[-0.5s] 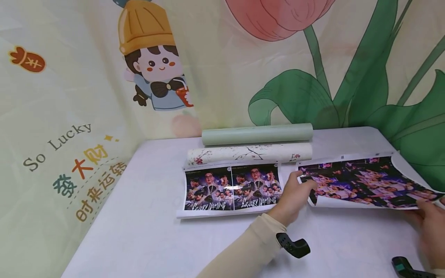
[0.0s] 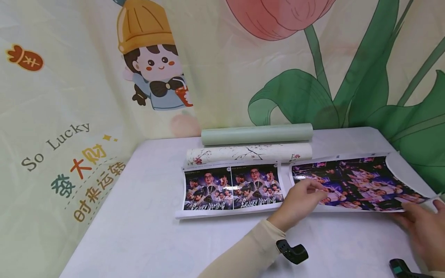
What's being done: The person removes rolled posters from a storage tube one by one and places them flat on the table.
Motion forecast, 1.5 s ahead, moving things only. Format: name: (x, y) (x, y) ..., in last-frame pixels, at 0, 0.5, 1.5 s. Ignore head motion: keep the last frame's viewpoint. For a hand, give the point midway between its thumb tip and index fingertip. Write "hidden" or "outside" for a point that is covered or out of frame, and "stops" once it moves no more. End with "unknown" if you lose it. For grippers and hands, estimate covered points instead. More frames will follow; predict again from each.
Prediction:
left hand: (313, 190) (314, 202) unknown

